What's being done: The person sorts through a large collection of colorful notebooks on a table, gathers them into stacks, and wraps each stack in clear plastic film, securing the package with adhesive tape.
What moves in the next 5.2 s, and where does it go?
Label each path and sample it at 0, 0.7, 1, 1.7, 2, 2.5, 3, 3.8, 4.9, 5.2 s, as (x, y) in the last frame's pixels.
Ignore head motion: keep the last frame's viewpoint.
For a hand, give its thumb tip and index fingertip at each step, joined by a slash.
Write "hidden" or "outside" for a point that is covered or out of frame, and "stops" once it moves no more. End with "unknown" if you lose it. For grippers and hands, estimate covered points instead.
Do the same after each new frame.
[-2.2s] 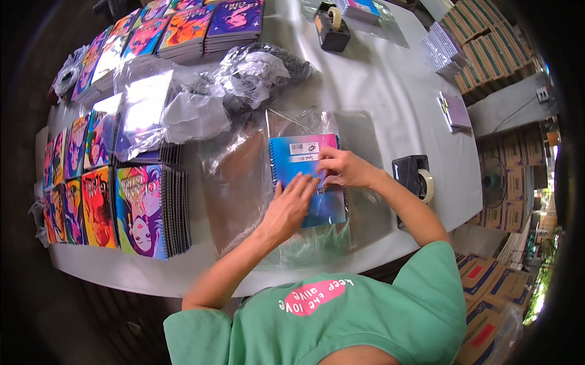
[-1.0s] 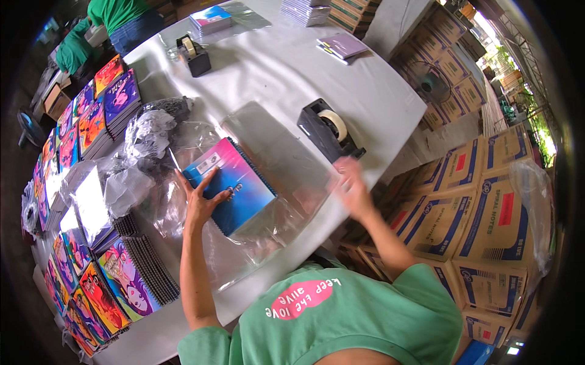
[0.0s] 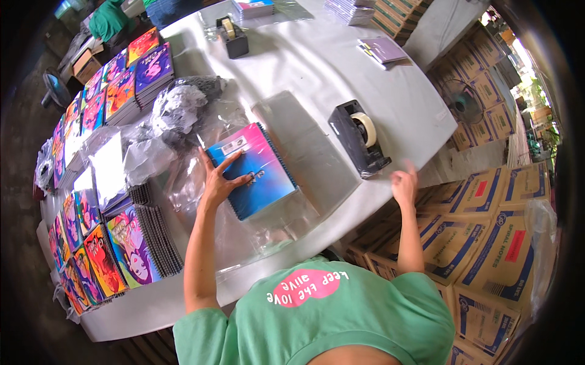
stack of spiral notebooks in clear plastic wrap: (250, 171) (255, 170) (252, 167) (255, 178) (248, 188) (247, 191) (246, 188) (247, 187) (243, 186) (238, 184)
left hand: (249, 179)/(236, 151) (256, 178)/(239, 146) (245, 166)/(201, 148) (261, 207)/(225, 190) (237, 212)/(228, 197) (240, 234)/(242, 188) (238, 237)/(250, 192) (228, 238)/(248, 195) (241, 205)/(237, 190) (242, 207)/(235, 194)
right hand: (394, 173)/(393, 175) (251, 160)/(245, 112) (258, 152)/(266, 128) (273, 202)/(273, 159) (281, 207)/(277, 155) (281, 202)/(253, 185) (214, 155)/(201, 150) (379, 154)/(375, 159) (290, 205)/(261, 184) (271, 208)/(258, 184)

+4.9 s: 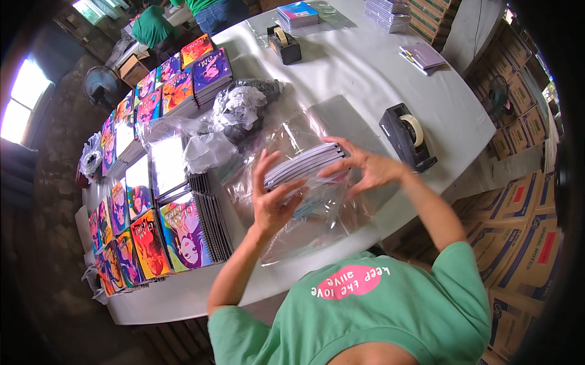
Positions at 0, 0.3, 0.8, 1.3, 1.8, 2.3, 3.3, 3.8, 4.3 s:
left hand: (303, 193)/(302, 178) (303, 195)/(299, 181) (301, 179)/(289, 160) (304, 181)/(284, 174) (284, 138)/(287, 132) (299, 174)/(289, 170) (304, 192)/(317, 186) (300, 194)/(314, 185) (301, 191)/(309, 187)
right hand: (347, 196)/(323, 173) (331, 196)/(321, 173) (330, 190)/(323, 172) (318, 169)/(314, 152) (310, 163)/(310, 158) (313, 160)/(314, 154) (427, 144)/(428, 149) (444, 172)/(439, 176) (404, 164)/(394, 166)

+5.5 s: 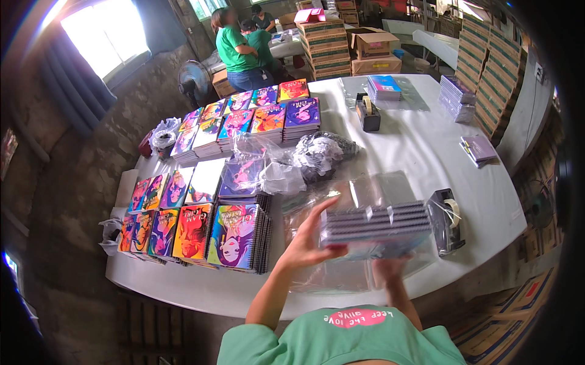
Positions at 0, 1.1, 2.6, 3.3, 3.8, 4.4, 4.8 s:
stack of spiral notebooks in clear plastic wrap: (375, 232) (360, 246) (359, 247) (362, 243) (360, 242) (361, 243) (374, 241)
left hand: (344, 252)/(333, 197) (331, 275)/(310, 249) (327, 278)/(366, 248) (321, 276)/(366, 250) (316, 276)/(363, 250) (316, 270)/(368, 250) (333, 273)/(363, 247)
right hand: (405, 253)/(390, 233) (412, 248)/(430, 193) (371, 226)/(365, 221) (456, 236)/(456, 241) (462, 247)/(460, 248) (380, 234)/(373, 187) (369, 254)/(363, 250)

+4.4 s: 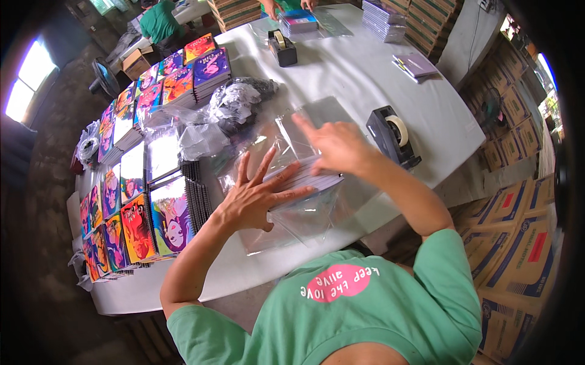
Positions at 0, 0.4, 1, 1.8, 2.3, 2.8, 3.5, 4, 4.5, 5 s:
stack of spiral notebooks in clear plastic wrap: (303, 184) (316, 178) (298, 181) (300, 182) (303, 183) (297, 190) (299, 184) (298, 184) (301, 180) (309, 183)
left hand: (263, 226)/(312, 190) (283, 224)/(307, 188) (298, 207)/(286, 188) (296, 205)/(288, 190) (288, 173)/(258, 145) (291, 194)/(289, 166) (291, 200)/(301, 198) (292, 201)/(300, 197) (297, 202)/(291, 200) (302, 206)/(293, 168)
right hand: (321, 169)/(298, 119) (313, 195)/(303, 194) (324, 205)/(320, 175) (320, 199)/(310, 164) (303, 169)/(302, 163) (307, 171)/(301, 173) (408, 146)/(409, 156) (422, 181)/(422, 182) (345, 191)/(326, 206) (309, 197)/(308, 216)

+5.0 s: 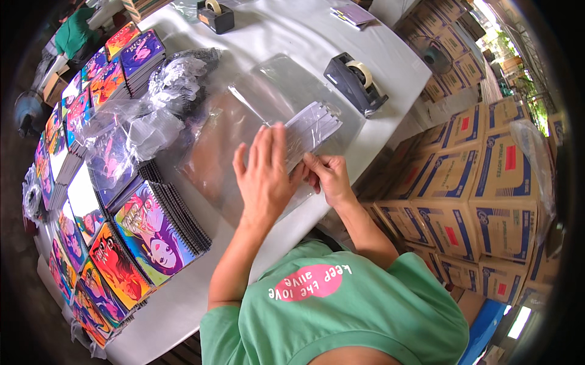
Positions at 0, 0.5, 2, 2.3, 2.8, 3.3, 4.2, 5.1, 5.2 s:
stack of spiral notebooks in clear plastic wrap: (299, 140) (295, 142) (359, 127) (378, 105) (365, 98) (379, 70) (403, 63) (418, 61) (418, 61)
left hand: (300, 166)/(284, 125) (241, 145)/(224, 131) (384, 113)/(349, 96) (398, 95)/(359, 76) (321, 83)/(334, 79) (356, 60)/(356, 64) (240, 165)/(211, 164) (267, 202)/(256, 183) (267, 202)/(255, 176)
right hand: (305, 154)/(305, 176) (371, 125)/(361, 130) (374, 106)/(336, 110) (400, 94)/(373, 91) (404, 93)/(396, 62) (413, 83)/(408, 53) (412, 62)/(421, 56) (368, 99)/(388, 85) (363, 92)/(382, 78)

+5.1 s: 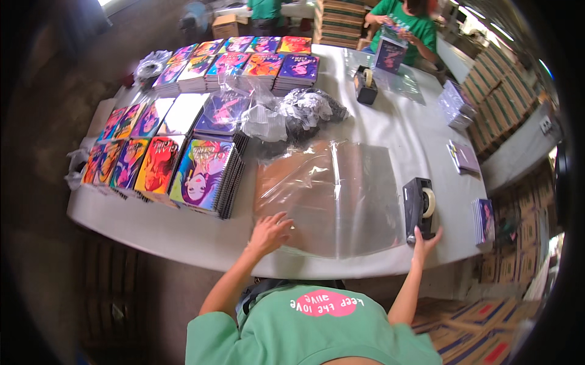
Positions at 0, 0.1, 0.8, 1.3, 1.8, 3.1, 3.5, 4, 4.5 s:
black tape dispenser: (420, 210) (419, 203) (405, 219) stops
rainbow Glam Girl notebook: (201, 173) (201, 173) (201, 173) (161, 242) (113, 228) hidden hidden hidden hidden
red and orange Glam Girl notebook: (159, 165) (159, 165) (159, 165) (159, 165) (144, 173) (99, 239) (74, 253) (109, 233) hidden
purple Glam Girl notebook with pink figure: (129, 164) (129, 164) (129, 164) (129, 164) (129, 164) (131, 174) (82, 240) (108, 243) hidden
Glam Girl notebook with peach face and dark hair: (107, 163) (107, 163) (107, 163) (107, 163) (107, 163) (107, 163) (107, 163) (99, 185) (103, 238)
left hand: (284, 239)/(289, 219) (285, 239)/(293, 215) (218, 299)/(233, 297) (140, 242)/(170, 230) (99, 238)/(109, 227) (91, 253)/(94, 242) (79, 243)/(90, 228) (93, 257)/(97, 245) (101, 259)/(103, 245)
right hand: (418, 226)/(443, 227) (418, 218)/(442, 218) (223, 204)/(234, 171) (177, 201)/(170, 194) (153, 196)/(151, 180) (121, 196)/(116, 188) (73, 207)/(68, 208) (102, 206)/(97, 198) (86, 192)/(83, 181)

